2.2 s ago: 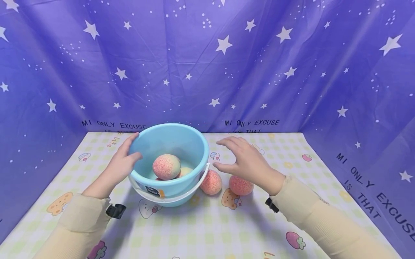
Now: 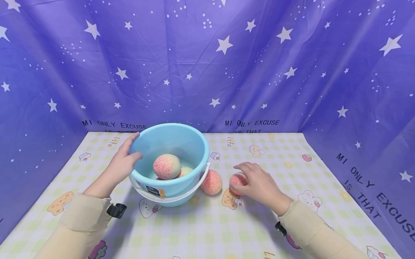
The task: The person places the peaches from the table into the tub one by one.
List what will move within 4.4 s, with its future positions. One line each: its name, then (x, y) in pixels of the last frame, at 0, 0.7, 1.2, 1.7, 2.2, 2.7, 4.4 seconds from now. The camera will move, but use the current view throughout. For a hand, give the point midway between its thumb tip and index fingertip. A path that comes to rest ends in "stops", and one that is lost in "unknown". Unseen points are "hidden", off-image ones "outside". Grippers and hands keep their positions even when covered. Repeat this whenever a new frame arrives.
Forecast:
pink peach: (240, 184) (240, 183) (240, 183) (240, 183) (239, 183) (238, 183) (229, 172)
right hand: (237, 177) (239, 180) (240, 181) (240, 182) (241, 183) (239, 182) (230, 172)

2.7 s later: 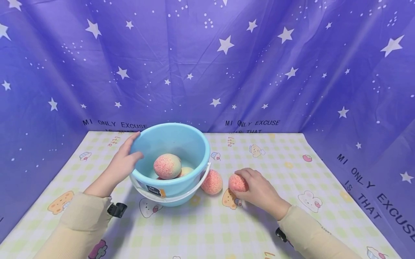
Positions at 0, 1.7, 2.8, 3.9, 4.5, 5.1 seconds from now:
pink peach: (239, 183) (230, 172) (229, 160) (222, 142) (211, 135) (201, 133)
right hand: (240, 183) (231, 172) (230, 160) (222, 143) (211, 135) (201, 132)

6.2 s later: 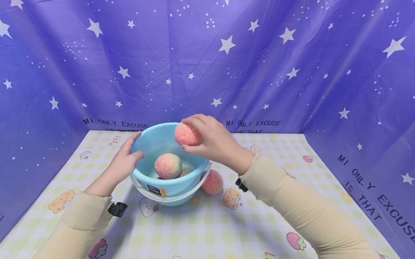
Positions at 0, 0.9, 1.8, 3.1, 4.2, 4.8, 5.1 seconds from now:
pink peach: (188, 135) (187, 140) (186, 156) stops
right hand: (187, 135) (187, 139) (193, 139) (212, 146) (220, 158) (217, 165) (217, 169)

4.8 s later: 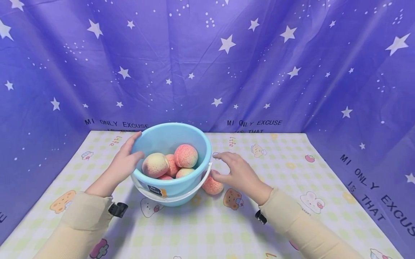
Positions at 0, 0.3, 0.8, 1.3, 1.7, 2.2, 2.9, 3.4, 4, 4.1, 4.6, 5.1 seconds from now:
pink peach: (213, 183) (213, 183) (213, 183) (212, 181) (211, 181) (211, 180) (211, 179) (212, 178) (216, 176) (217, 175) (220, 172) (223, 167)
right hand: (218, 165) (217, 170) (214, 176) (211, 179) (211, 180) (211, 180) (211, 180) (211, 178) (216, 175) (216, 174) (219, 170) (221, 166)

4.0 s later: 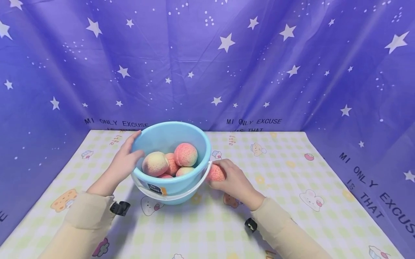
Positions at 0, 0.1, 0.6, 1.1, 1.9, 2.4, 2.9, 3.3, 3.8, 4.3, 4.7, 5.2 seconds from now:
pink peach: (216, 174) (217, 173) (219, 170) (222, 166) (225, 160) (226, 151) (227, 144) (224, 138) (217, 135) (207, 133) (195, 137) (188, 139)
right hand: (215, 173) (216, 172) (219, 168) (221, 164) (225, 158) (227, 150) (226, 142) (223, 136) (217, 132) (205, 132) (195, 135) (186, 138)

